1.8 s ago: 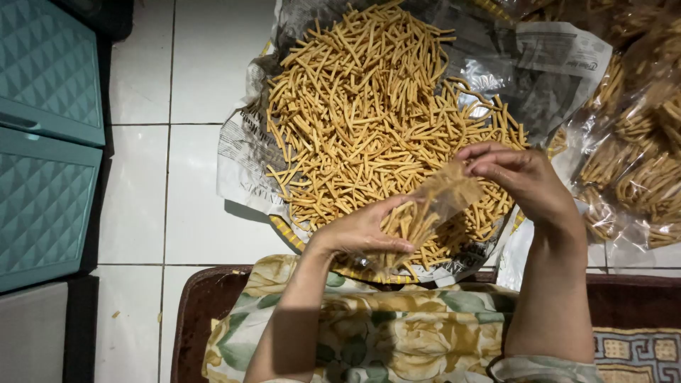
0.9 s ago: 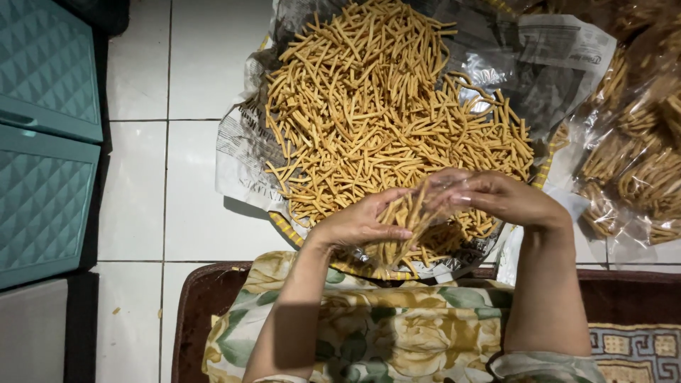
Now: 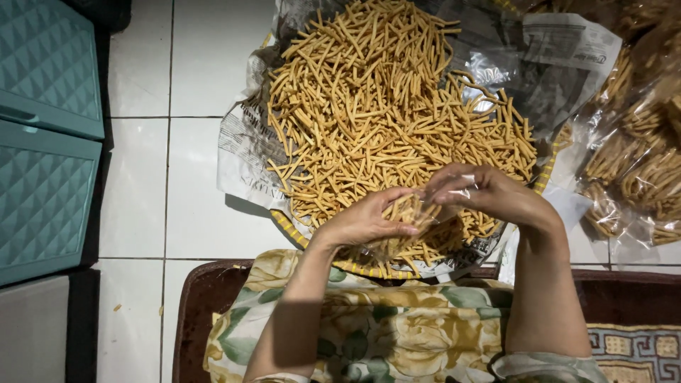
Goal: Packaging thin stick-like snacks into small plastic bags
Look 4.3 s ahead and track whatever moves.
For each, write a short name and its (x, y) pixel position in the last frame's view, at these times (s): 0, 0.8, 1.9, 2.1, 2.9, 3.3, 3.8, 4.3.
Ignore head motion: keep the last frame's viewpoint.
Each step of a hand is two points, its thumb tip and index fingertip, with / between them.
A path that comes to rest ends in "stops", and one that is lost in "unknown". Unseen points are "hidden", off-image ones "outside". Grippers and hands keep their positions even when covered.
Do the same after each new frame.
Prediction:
clear plastic bag filled with snack sticks: (406, 221) (403, 224) (417, 218) (417, 219) (409, 222) (416, 221) (417, 214) (339, 157)
left hand: (421, 241)/(422, 197) (422, 227)/(419, 200) (437, 237)/(436, 214) (433, 237)/(436, 205) (426, 232)/(431, 198) (431, 224)/(441, 212) (431, 232)/(432, 204) (345, 167)/(349, 134)
right hand: (438, 202)/(427, 203) (427, 210)/(420, 201) (447, 181)/(448, 181) (442, 203)/(434, 197) (418, 201)/(414, 203) (452, 170)/(463, 189) (472, 146)/(463, 143) (441, 206)/(444, 202)

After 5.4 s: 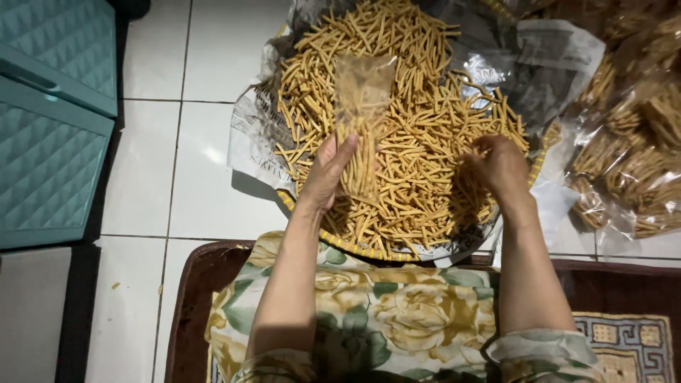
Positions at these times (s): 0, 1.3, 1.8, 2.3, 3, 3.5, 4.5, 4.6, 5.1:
clear plastic bag filled with snack sticks: (361, 133) (349, 182) (364, 178) (376, 181) (377, 185) (400, 204) (409, 227) stops
a few yellow snack sticks: hidden hidden (445, 162) (443, 161) (436, 190) (491, 178) (441, 208) (437, 210) (438, 223)
left hand: (356, 140)/(363, 126) (366, 216)/(355, 192) (374, 218)/(363, 186) (379, 220)/(371, 187) (381, 221)/(374, 189) (397, 240)/(392, 195) (396, 249)/(399, 213) (398, 252)/(400, 216) (401, 253)/(397, 220)
right hand: (465, 159)/(471, 146) (441, 176)/(442, 163) (439, 167)/(442, 157) (445, 169)/(445, 159) (435, 200)/(433, 192) (497, 174)/(491, 171) (447, 207)/(439, 211) (440, 205)/(432, 210) (450, 198)/(442, 210)

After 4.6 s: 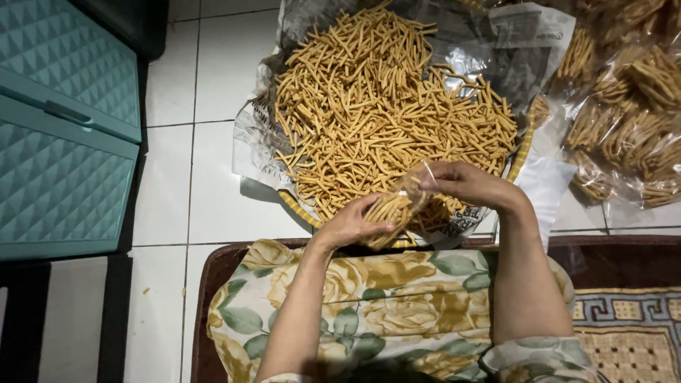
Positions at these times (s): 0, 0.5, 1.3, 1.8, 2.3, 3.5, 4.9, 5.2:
clear plastic bag filled with snack sticks: (396, 211) (394, 212) (391, 220) (391, 221) (385, 217) (391, 203) (611, 35) hidden
a few yellow snack sticks: (417, 189) (421, 202) (417, 208) hidden hidden hidden hidden hidden
left hand: (390, 235)/(391, 203) (390, 235)/(389, 207) (388, 230)/(393, 205) (390, 237)/(394, 207) (389, 226)/(391, 200) (402, 216)/(399, 192) (365, 173)/(365, 152) (367, 174)/(366, 153)
right hand: (418, 184)/(415, 191) (428, 177)/(424, 191) (413, 184)/(411, 196) (412, 209)/(414, 216) (401, 207)/(404, 209) (401, 179)/(415, 188) (678, 7)/(631, 46) (663, 32)/(644, 33)

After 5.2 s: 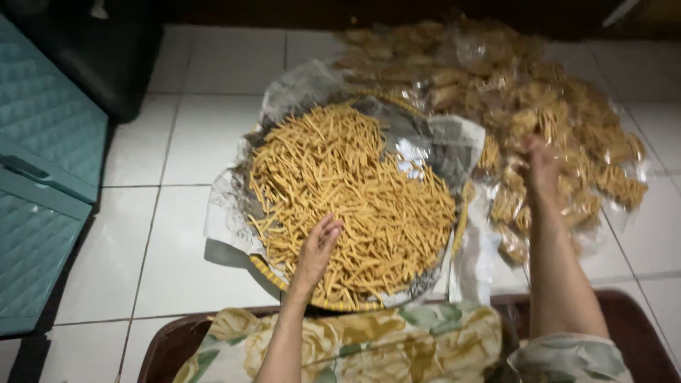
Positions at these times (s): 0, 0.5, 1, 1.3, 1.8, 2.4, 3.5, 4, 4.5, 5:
empty clear plastic bag: hidden (472, 259) (440, 251) (363, 264) (356, 263) (355, 259) (360, 220) (358, 219) stops
left hand: (337, 232)/(334, 215) (335, 240)/(333, 221) (355, 241)/(354, 224) (336, 221)/(334, 201) (351, 234)/(346, 238) (354, 231)/(349, 229) (335, 227)/(337, 223) (341, 228)/(341, 221) stops
right hand: (534, 138)/(523, 137) (472, 264)/(484, 266) (444, 220)/(439, 215) (358, 232)/(353, 227) (352, 232)/(351, 226) (356, 230)/(350, 220) (364, 154)/(380, 151) (352, 148)/(363, 152) (349, 152)/(367, 134) (365, 162)/(369, 161)

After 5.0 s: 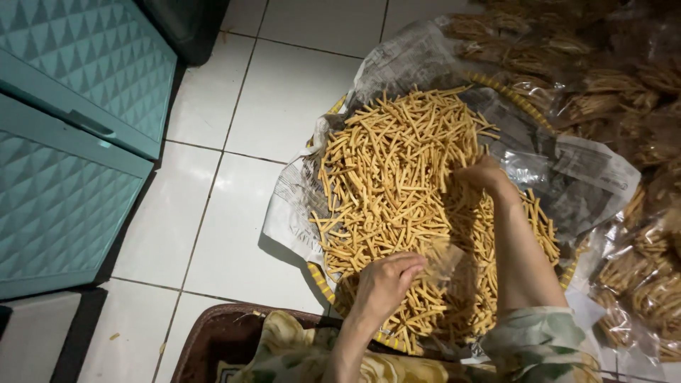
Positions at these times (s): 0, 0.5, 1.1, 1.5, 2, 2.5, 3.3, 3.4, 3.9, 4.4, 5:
empty clear plastic bag: (443, 262) (423, 224) (432, 216) (418, 206) (404, 192) (420, 219) (472, 264) (462, 272) (455, 250) (418, 222) (417, 226)
handful of yellow snack sticks: (466, 160) (484, 224) (440, 269) (444, 259) (440, 264) (419, 291) (422, 303) (421, 303) (426, 297) (429, 294) (392, 329)
left hand: (421, 270)/(423, 262) (404, 248)/(398, 224) (412, 260)/(403, 229) (411, 266)/(396, 223) (401, 251)/(385, 218) (402, 246)/(425, 229) (437, 275)/(449, 279) (441, 273)/(442, 286) (427, 265)/(432, 264) (395, 250)/(401, 241) (386, 244)/(392, 231)
right hand: (457, 178)/(463, 177) (457, 242)/(464, 239) (427, 294)/(441, 306) (431, 274)/(427, 276) (426, 284)/(447, 256) (416, 319)/(407, 299) (410, 319)/(399, 302) (406, 318)/(396, 303) (407, 311)/(405, 281) (421, 319)/(417, 284) (405, 347)/(389, 314)

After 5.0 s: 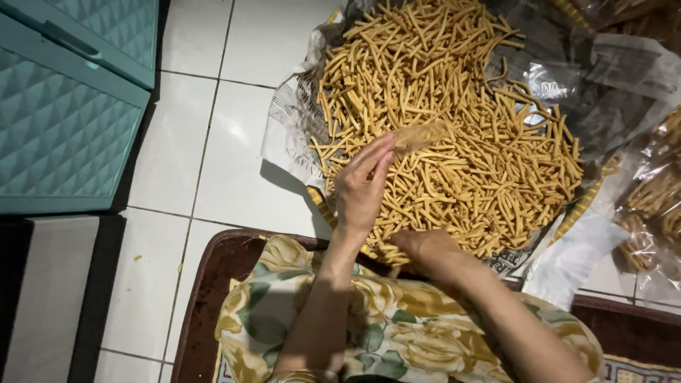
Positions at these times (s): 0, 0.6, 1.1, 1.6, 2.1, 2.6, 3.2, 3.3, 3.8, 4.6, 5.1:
empty clear plastic bag: (418, 137) (420, 135) (422, 133) (421, 132) (435, 131) (434, 137) (437, 138) (446, 140) (463, 143) (440, 145) (443, 149)
handful of yellow snack sticks: (396, 253) (469, 181) (437, 179) (461, 180) (432, 208) (425, 214) (438, 212) (437, 212) (443, 206) (451, 202) (442, 206)
left hand: (385, 159)/(391, 144) (385, 158)/(392, 143) (389, 157)/(395, 144) (390, 158)/(396, 144) (423, 173)/(445, 156) (419, 172)/(425, 157) (412, 174)/(420, 161) (409, 178)/(424, 163) (411, 185)/(445, 162) (418, 187)/(439, 160) (429, 179)/(433, 166)
right hand: (408, 270)/(393, 239) (463, 195)/(475, 178) (427, 201)/(442, 170) (437, 184)/(446, 186) (406, 220)/(412, 192) (411, 229)/(410, 183) (424, 232)/(415, 186) (428, 230)/(414, 193) (441, 218)/(417, 197) (437, 202)/(436, 194) (429, 208)/(446, 190)

